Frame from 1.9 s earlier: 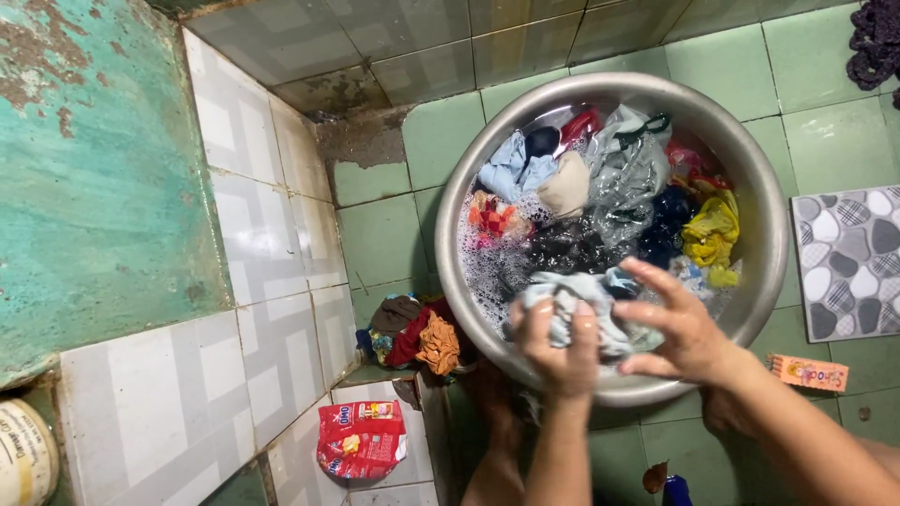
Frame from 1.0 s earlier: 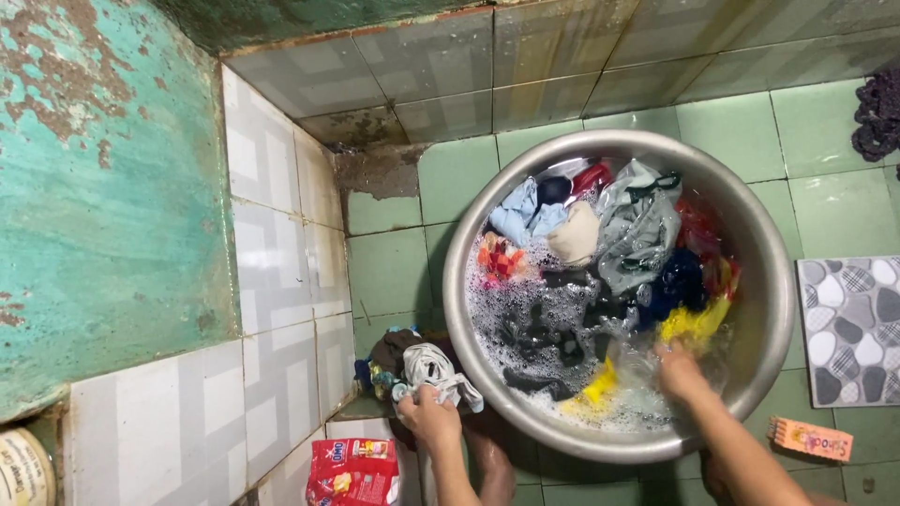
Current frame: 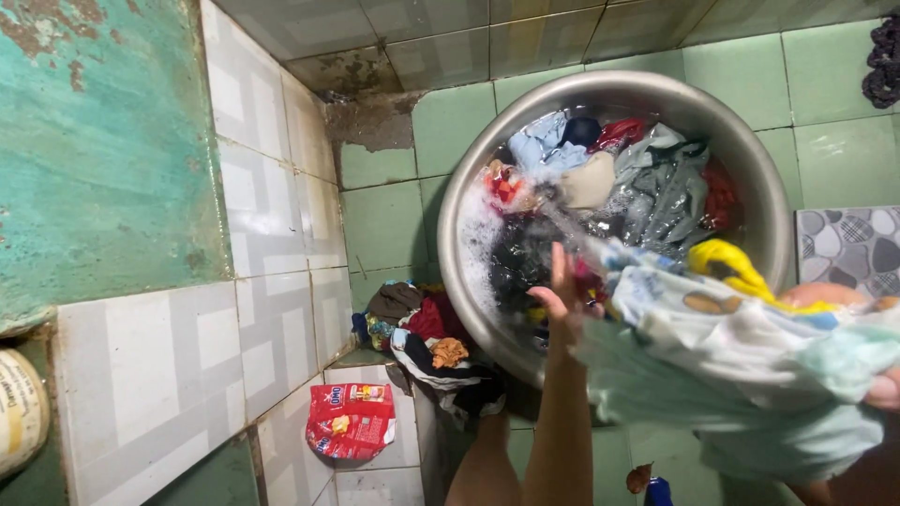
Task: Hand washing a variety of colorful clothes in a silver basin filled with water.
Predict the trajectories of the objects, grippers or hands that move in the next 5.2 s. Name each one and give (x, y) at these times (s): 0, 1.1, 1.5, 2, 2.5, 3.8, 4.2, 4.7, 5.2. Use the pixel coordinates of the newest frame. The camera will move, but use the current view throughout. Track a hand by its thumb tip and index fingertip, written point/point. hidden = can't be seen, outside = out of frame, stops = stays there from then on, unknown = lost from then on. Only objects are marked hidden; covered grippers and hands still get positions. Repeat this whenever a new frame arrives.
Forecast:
mint, yellow and red clothes bundle: (731, 344) (622, 290) (685, 264) (681, 320) (632, 301) (422, 337) stops
grey-green shorts: (661, 190) (661, 190) (661, 190) (661, 190) (661, 190) (661, 190) (640, 248) (677, 317) (649, 345)
left hand: (539, 292)/(560, 250) (588, 272)/(609, 260) (740, 404)/(659, 325) (731, 402)/(671, 327) (655, 324)/(612, 307) (511, 315)/(494, 298) (574, 309)/(564, 293) (566, 295)/(561, 278) (544, 324)/(594, 275)
right hand: outside/(867, 272) (613, 324)/(641, 312) (747, 243)/(756, 234) (733, 325)/(725, 315) (695, 311)/(680, 267) (634, 332)/(638, 289) (664, 309)/(664, 302) (845, 333)/(811, 358) (788, 334)/(703, 360)

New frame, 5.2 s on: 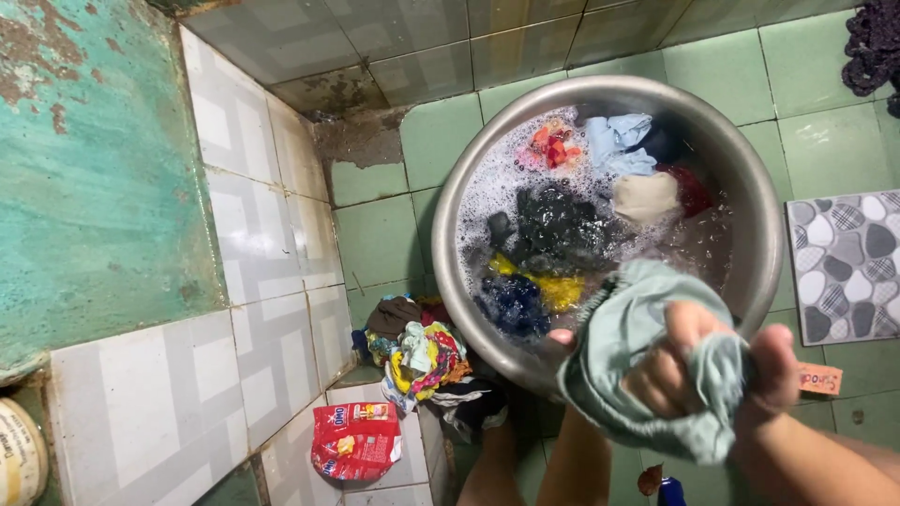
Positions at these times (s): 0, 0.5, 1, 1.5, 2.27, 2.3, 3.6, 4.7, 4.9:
grey-green shorts: (654, 358) hidden (667, 297) hidden hidden hidden (655, 307) (415, 328) (413, 328)
cream, red and light blue clothes bundle: (645, 195) (645, 195) (645, 195) (645, 195) (645, 195) (645, 195) (645, 195) (645, 195) (634, 217)
left hand: (547, 332)/(594, 278) (597, 330)/(604, 309) (544, 312)/(560, 261) (617, 343)/(618, 314) (596, 306)/(572, 259) (593, 309)/(577, 260) (585, 293)/(595, 287) (415, 341)/(386, 331) (414, 332)/(387, 321)
right hand: (792, 335)/(708, 364) (763, 335)/(678, 275) (726, 303)/(728, 303) (668, 319)/(668, 322) (625, 408)/(642, 341) (611, 439)/(624, 364) (707, 313)/(711, 298) (644, 245)/(652, 203) (635, 302)/(633, 251)

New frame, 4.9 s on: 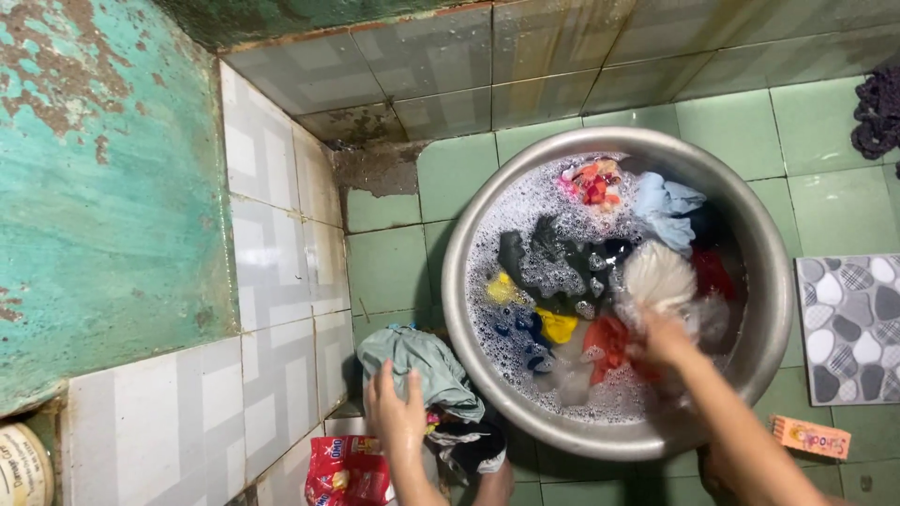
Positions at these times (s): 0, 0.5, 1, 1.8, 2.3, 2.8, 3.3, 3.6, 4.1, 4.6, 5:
cream, red and light blue clothes bundle: (657, 285) (660, 324) (715, 460) (667, 436) (673, 387) (652, 421) (667, 409) (744, 442) (639, 489) (625, 461) (635, 343)
left hand: (418, 369)/(391, 355) (548, 348)/(522, 321) (645, 356)/(598, 314) (690, 429)/(655, 378) (549, 366)/(536, 307) (665, 402)/(626, 379) (665, 458)/(645, 373) (536, 325)/(560, 292) (634, 334)/(608, 338) (570, 345)/(619, 346) (593, 368)/(571, 321)
right hand: (643, 345)/(641, 294) (693, 325)/(689, 312) (781, 458)/(809, 427) (661, 379)/(653, 323) (688, 337)/(704, 311) (651, 375)/(661, 336) (681, 430)/(655, 380) (716, 434)/(704, 388) (620, 440)/(616, 429) (609, 426)/(609, 406) (613, 380)/(620, 336)

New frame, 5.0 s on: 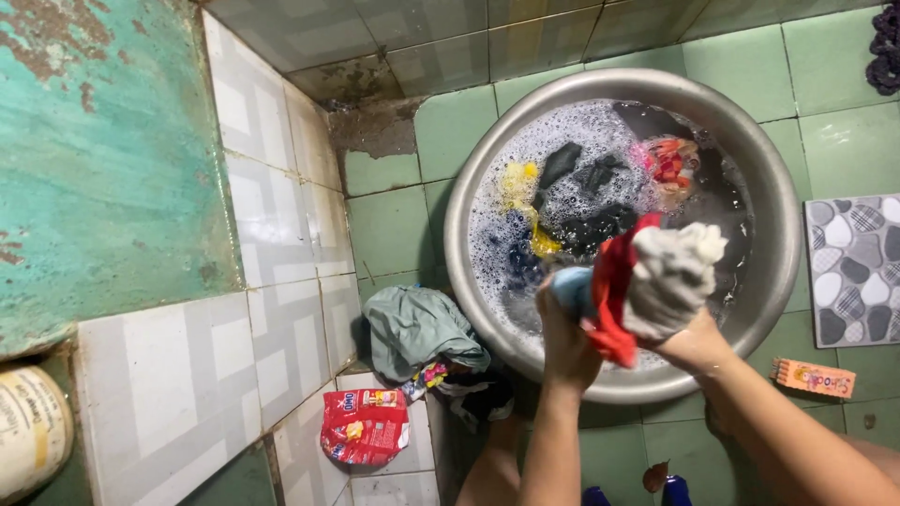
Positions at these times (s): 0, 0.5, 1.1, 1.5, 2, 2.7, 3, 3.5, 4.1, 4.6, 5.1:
cream, red and light blue clothes bundle: (640, 285) (507, 347) (424, 333) stops
dark green garment with red floral cloth: (586, 200) (586, 200) (586, 200) (586, 200) (615, 233) (669, 315) (670, 293) (704, 259) (670, 323) (707, 311) (531, 332)
left hand: (598, 311)/(576, 271) (515, 349)/(470, 292) (441, 355)/(386, 331) (502, 318)/(462, 286) (543, 303)/(509, 273) (656, 293)/(610, 260) (668, 321)/(626, 296) (625, 322)/(596, 249) (635, 341)/(631, 271) (701, 345)/(669, 336) (488, 340)/(477, 323)
right hand: (617, 329)/(625, 287) (649, 354)/(620, 298) (647, 250)/(645, 213) (592, 259)/(588, 203) (619, 297)/(630, 287) (790, 395)/(778, 385) (744, 292)/(695, 289) (730, 262)/(755, 263) (714, 364)/(718, 327) (719, 283)/(699, 284) (727, 234)/(698, 228)

